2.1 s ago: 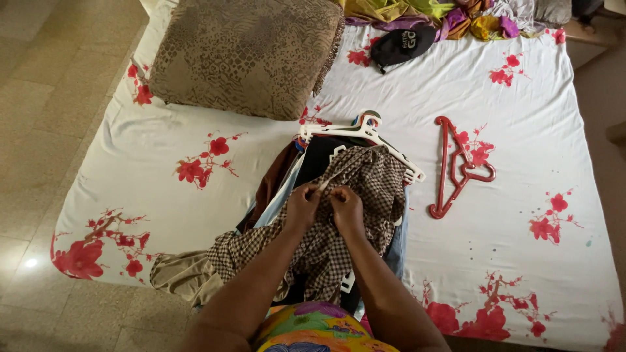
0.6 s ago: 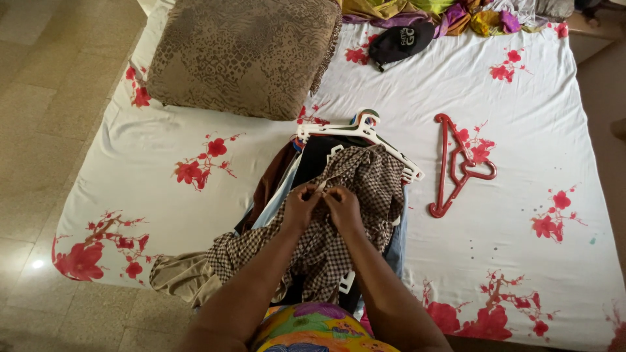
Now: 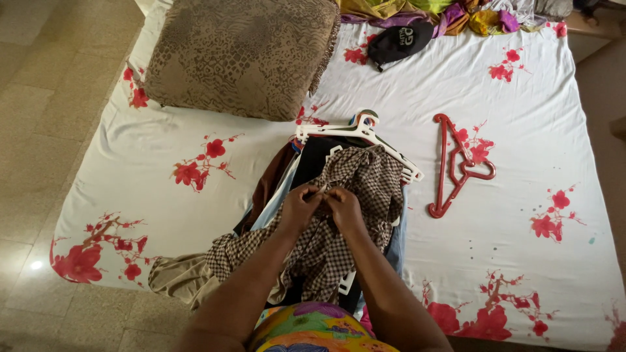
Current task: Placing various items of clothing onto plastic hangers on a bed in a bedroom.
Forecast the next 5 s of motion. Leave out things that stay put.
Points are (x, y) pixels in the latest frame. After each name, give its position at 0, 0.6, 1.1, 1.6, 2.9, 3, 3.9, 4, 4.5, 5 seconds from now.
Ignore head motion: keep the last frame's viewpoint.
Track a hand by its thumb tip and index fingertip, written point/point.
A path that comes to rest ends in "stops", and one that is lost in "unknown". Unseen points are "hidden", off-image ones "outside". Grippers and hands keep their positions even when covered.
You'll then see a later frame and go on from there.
brown checkered garment with beige fabric: (325, 217) (324, 217) (323, 219) (325, 219) (316, 219) (316, 222) (318, 224) (318, 225) (317, 228) (315, 236)
left hand: (321, 194)/(317, 190) (321, 193)/(318, 191) (319, 195)/(317, 189) (321, 197)/(319, 195) (305, 214)/(299, 210) (306, 214)/(299, 212) (308, 206)/(307, 210) (307, 205)/(307, 210) (306, 209)/(306, 214) (306, 217)/(308, 217)
right hand: (326, 194)/(324, 199) (329, 197)/(325, 190) (326, 195)/(324, 190) (335, 190)/(332, 187) (330, 206)/(330, 217) (328, 211)/(330, 212) (322, 213)/(323, 205) (322, 214)/(322, 205) (321, 216)/(323, 208) (317, 217)/(319, 213)

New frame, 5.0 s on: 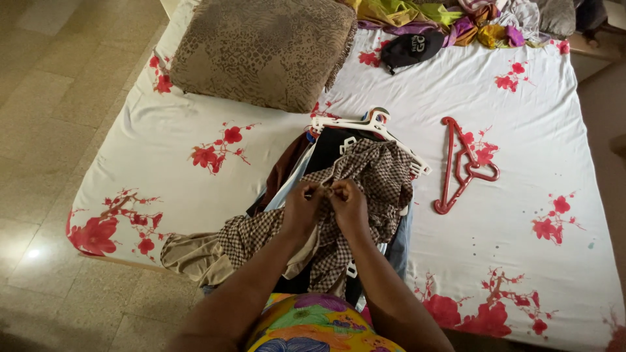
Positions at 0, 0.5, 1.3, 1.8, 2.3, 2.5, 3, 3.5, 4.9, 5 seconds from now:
left hand: (323, 188)/(324, 190) (323, 190)/(321, 190) (321, 200)/(318, 190) (318, 199)/(320, 193) (323, 196)/(322, 197) (324, 195)/(319, 193) (305, 220)/(297, 216) (297, 233)/(295, 220) (297, 210)/(294, 202) (295, 206)/(292, 198)
right hand: (330, 193)/(333, 189) (330, 192)/(333, 189) (330, 200)/(326, 184) (326, 206)/(320, 193) (330, 198)/(329, 194) (332, 196)/(330, 189) (340, 190)/(350, 175) (320, 218)/(325, 212) (317, 221)/(320, 219) (319, 218)/(321, 215)

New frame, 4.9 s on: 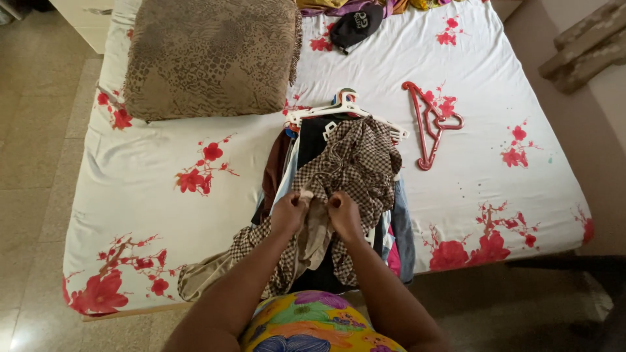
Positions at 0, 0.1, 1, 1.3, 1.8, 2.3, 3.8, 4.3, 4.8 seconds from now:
left hand: (305, 201)/(298, 195) (304, 197)/(297, 192) (307, 195)/(306, 197) (308, 195)/(308, 198) (309, 196)/(308, 197) (309, 197)/(310, 200) (302, 196)/(301, 192) stops
right hand: (328, 205)/(330, 203) (329, 202)/(330, 198) (316, 200)/(315, 197) (316, 200)/(316, 197) (317, 200)/(315, 197) (317, 201)/(316, 197) (311, 199)/(305, 196) (320, 187)/(319, 193) (316, 190)/(314, 194)

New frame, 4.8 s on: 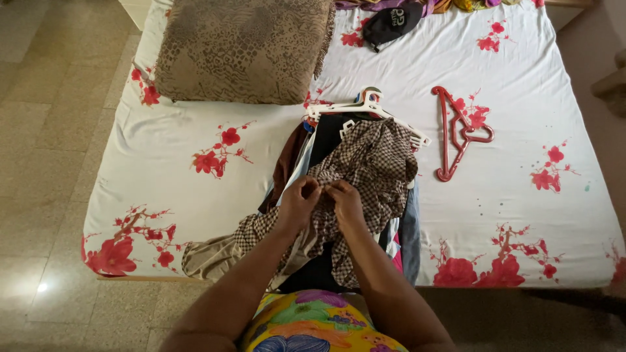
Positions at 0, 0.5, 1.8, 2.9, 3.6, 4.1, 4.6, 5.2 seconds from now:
left hand: (320, 189)/(316, 187) (313, 212)/(308, 206) (300, 234)/(292, 233) (312, 198)/(303, 191) (310, 192)/(309, 191) (308, 189)/(308, 191) (309, 190)/(308, 194) (306, 190)/(306, 188)
right hand: (329, 185)/(326, 188) (337, 176)/(340, 182) (362, 161)/(360, 162) (321, 192)/(328, 192) (326, 198)/(327, 190) (314, 191)/(315, 194) stops

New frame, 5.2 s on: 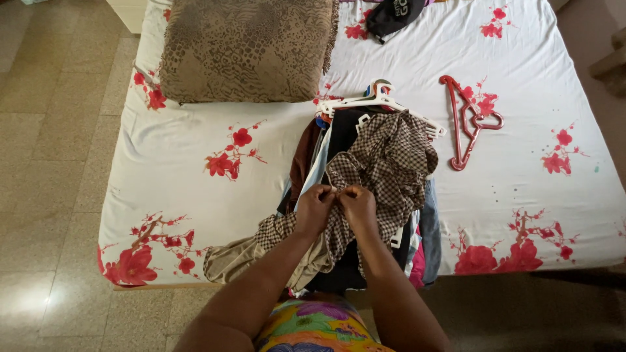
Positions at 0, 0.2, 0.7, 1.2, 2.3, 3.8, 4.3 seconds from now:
left hand: (334, 193)/(333, 191) (336, 194)/(333, 191) (334, 193)/(331, 192) (335, 196)/(333, 190) (347, 195)/(343, 190) (306, 219)/(300, 218) (313, 233)/(304, 232)
right hand: (341, 194)/(339, 198) (343, 194)/(340, 197) (344, 191)/(338, 193) (342, 195)/(336, 178) (351, 184)/(347, 185) (348, 204)/(355, 206) (354, 203)/(363, 196)

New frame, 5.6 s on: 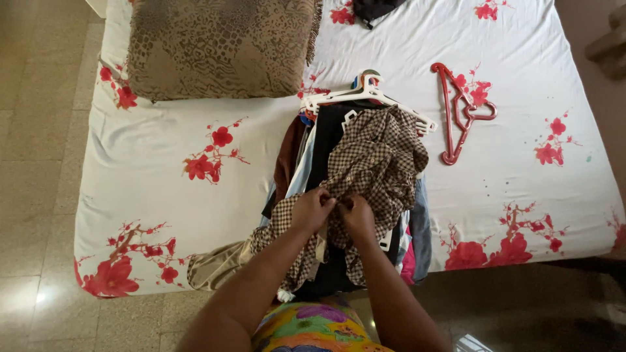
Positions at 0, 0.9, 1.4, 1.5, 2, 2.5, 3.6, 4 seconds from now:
left hand: (333, 199)/(327, 196) (337, 191)/(331, 193) (325, 196)/(322, 195) (326, 198)/(323, 197) (327, 208)/(325, 204) (320, 206)/(321, 203) (303, 222)/(299, 222) (321, 207)/(317, 205)
right hand: (341, 204)/(345, 199) (345, 202)/(346, 201) (342, 206)/(347, 207) (339, 208)/(343, 207) (336, 209)/(335, 210) (337, 212)/(335, 212) (332, 215)/(335, 216) (331, 218)/(332, 216)

